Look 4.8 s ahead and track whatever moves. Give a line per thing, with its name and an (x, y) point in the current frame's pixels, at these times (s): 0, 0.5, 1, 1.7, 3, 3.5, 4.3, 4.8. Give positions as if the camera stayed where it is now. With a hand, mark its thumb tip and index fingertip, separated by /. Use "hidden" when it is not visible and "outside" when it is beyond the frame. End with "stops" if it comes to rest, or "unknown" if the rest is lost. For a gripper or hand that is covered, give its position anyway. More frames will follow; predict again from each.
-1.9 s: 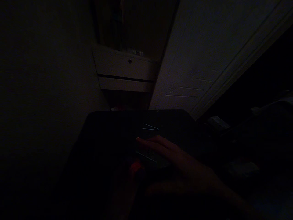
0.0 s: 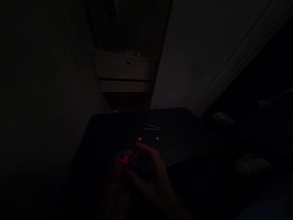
purple and orange plastic toy: (125, 160) (128, 159) (127, 160) (126, 160) (127, 161) (126, 165) stops
right hand: (129, 170)/(136, 145) (132, 167)/(139, 142) (131, 166)/(139, 141) (129, 167)/(139, 143) (135, 166)/(139, 150) (133, 169)/(140, 147) (132, 169)/(135, 167) (133, 172)/(137, 166)

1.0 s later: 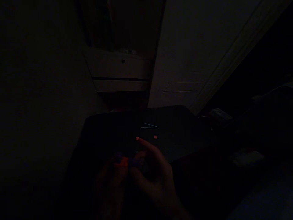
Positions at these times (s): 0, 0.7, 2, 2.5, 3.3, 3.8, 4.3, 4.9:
purple and orange plastic toy: (124, 162) (123, 162) (125, 163) (124, 167) (125, 168) (124, 168) (123, 169) (128, 169)
right hand: (130, 168)/(138, 140) (127, 169)/(137, 142) (133, 167)/(137, 150) (131, 171)/(139, 146) (130, 171)/(134, 169) (132, 174)/(135, 167) (130, 172)/(133, 169) (133, 171)/(134, 167)

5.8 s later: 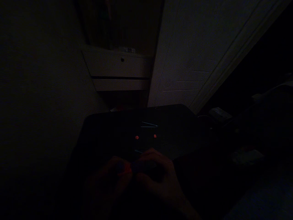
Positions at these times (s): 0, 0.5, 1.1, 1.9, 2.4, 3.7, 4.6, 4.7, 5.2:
purple and orange plastic toy: (127, 169) (127, 167) (130, 165) (134, 161) (133, 160) stops
left hand: (130, 168)/(126, 171) (130, 169)/(126, 167) (127, 168)/(131, 166) (129, 165)/(129, 161) (128, 163)/(129, 161) (127, 165)/(126, 157) (129, 166)/(128, 152) (129, 165)/(128, 151) (128, 163)/(127, 150)
right hand: (135, 174)/(136, 167) (132, 176)/(135, 171) (134, 170)/(131, 159) (136, 164)/(136, 159) (135, 164)/(135, 159) (135, 166)/(130, 152) (135, 165)/(131, 149) stops

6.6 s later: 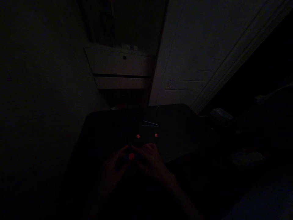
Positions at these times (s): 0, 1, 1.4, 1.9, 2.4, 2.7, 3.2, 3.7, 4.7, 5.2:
purple and orange plastic toy: (131, 156) (131, 158) (131, 158) (131, 158) (130, 157) (130, 156) (130, 154) (129, 154) (129, 150) (129, 149)
small orange plastic piece: (156, 135) (156, 135) (156, 135) (156, 135) (156, 135) (156, 135) (156, 135) (156, 135) (152, 141) (150, 145)
left hand: (128, 160)/(127, 147) (128, 160)/(127, 145) (128, 161)/(127, 146) (129, 160)/(127, 146) (128, 160)/(126, 146) (127, 161)/(127, 146) (127, 161)/(123, 144) (128, 159)/(123, 143) (123, 154)/(117, 143) (122, 154)/(122, 150)
right hand: (135, 161)/(130, 147) (134, 162)/(130, 142) (134, 162)/(131, 144) (135, 163)/(130, 145) (133, 162)/(129, 145) (133, 162)/(130, 145) (132, 161)/(130, 144) (133, 160)/(132, 140) (158, 137)/(156, 137) (150, 144)/(149, 144)

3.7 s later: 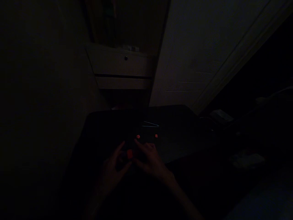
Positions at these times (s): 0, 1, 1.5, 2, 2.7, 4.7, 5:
small orange plastic piece: (156, 136) (153, 142) (151, 146) (134, 172) (201, 135) hidden hidden
left hand: (129, 160)/(124, 143) (124, 154)/(118, 143) (123, 155)/(123, 151) (132, 173)/(137, 171) (115, 158)/(116, 155) unknown
right hand: (134, 160)/(133, 140) (159, 137)/(157, 137) (151, 145)/(151, 144) (135, 173)/(138, 172) (202, 136)/(198, 136) (161, 126)/(159, 126) (161, 129)/(158, 129)

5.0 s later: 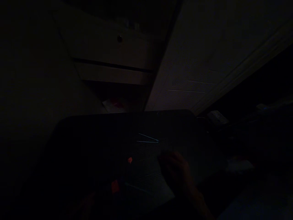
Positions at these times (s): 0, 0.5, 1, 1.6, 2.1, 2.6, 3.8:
purple and orange plastic toy: (115, 186) (115, 186) (117, 186) (120, 186) (126, 181) (127, 182) (128, 186)
small orange plastic piece: hidden hidden (157, 163) (131, 177) (128, 175) (128, 176) (129, 181)
right hand: (162, 161)/(158, 158) (162, 159)/(157, 157) (160, 166)/(156, 162) (133, 180)/(131, 176) (131, 180)/(129, 177) (131, 178)/(129, 179) (138, 181)/(133, 162)

